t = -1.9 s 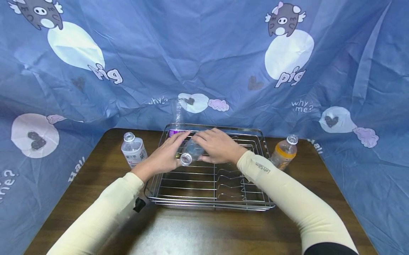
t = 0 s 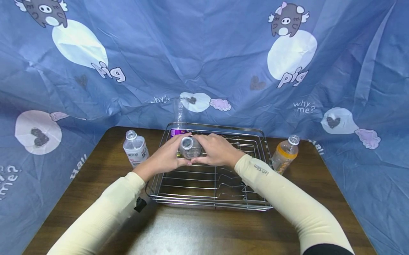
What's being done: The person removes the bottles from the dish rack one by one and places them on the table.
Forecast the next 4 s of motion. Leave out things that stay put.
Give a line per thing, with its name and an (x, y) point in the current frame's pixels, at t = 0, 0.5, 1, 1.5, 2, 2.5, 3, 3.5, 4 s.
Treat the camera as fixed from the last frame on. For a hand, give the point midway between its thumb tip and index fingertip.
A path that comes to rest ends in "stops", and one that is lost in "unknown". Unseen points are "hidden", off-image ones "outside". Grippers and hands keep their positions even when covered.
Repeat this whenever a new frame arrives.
clear plastic bottle with green label: (190, 148) (189, 148) (188, 148) (183, 146) (179, 144) (172, 142) (163, 140) (152, 140) (142, 142)
left hand: (190, 147) (191, 149) (190, 150) (185, 146) (181, 145) (174, 143) (166, 142) (156, 142) (146, 142)

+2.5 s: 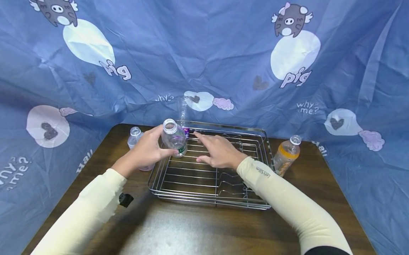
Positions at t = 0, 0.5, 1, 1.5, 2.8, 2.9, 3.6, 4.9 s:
clear plastic bottle with green label: (174, 140) (166, 137) (156, 137) (146, 139) (131, 156) (131, 156) (131, 162) (131, 164)
left hand: (177, 141) (169, 139) (159, 139) (150, 138) (137, 153) (137, 154) (136, 159) (136, 160)

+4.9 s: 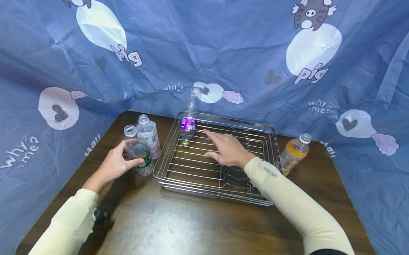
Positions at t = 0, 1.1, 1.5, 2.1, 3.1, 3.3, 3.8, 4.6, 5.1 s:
clear plastic bottle with green label: (139, 152) (133, 140) stops
left hand: (143, 149) (126, 114) (148, 113) (172, 117) (186, 127) (187, 127) (190, 130) (193, 131) (193, 131)
right hand: (203, 141) (214, 140) (215, 139) (217, 140) (221, 139) (221, 139) (223, 138) stops

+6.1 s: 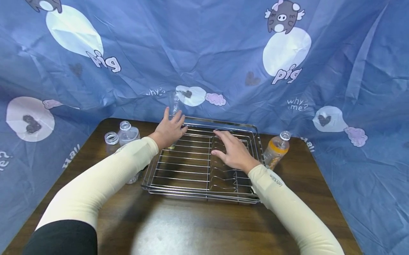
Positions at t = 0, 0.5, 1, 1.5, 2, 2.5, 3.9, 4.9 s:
clear plastic bottle with purple label: (174, 119) (174, 119) (174, 119) (174, 119) (174, 119) (175, 118) (173, 115) (183, 117)
left hand: (181, 132) (181, 133) (181, 129) (179, 132) (179, 132) (179, 133) (180, 128) (192, 128)

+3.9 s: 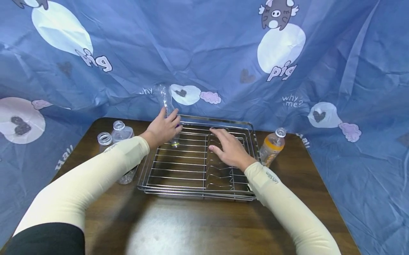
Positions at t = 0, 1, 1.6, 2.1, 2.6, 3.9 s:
clear plastic bottle with purple label: (168, 115) (178, 117) (190, 120) (194, 123) (197, 124) (197, 122)
left hand: (175, 128) (188, 127) (194, 127) (196, 126) (198, 125) (197, 122)

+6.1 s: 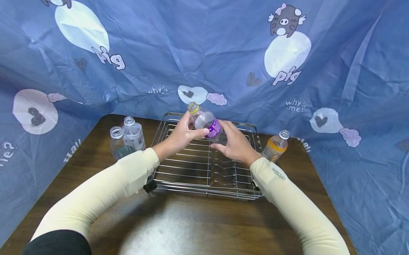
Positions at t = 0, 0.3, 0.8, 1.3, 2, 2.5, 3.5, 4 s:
clear plastic bottle with purple label: (210, 125) (209, 125) (210, 126) (213, 128) (216, 128) (220, 128) (240, 129) (253, 131)
left hand: (205, 122) (204, 122) (204, 124) (203, 128) (200, 148) (196, 146) (195, 146) (193, 145)
right hand: (210, 133) (212, 131) (212, 132) (215, 134) (218, 134) (222, 135) (239, 135) (249, 137)

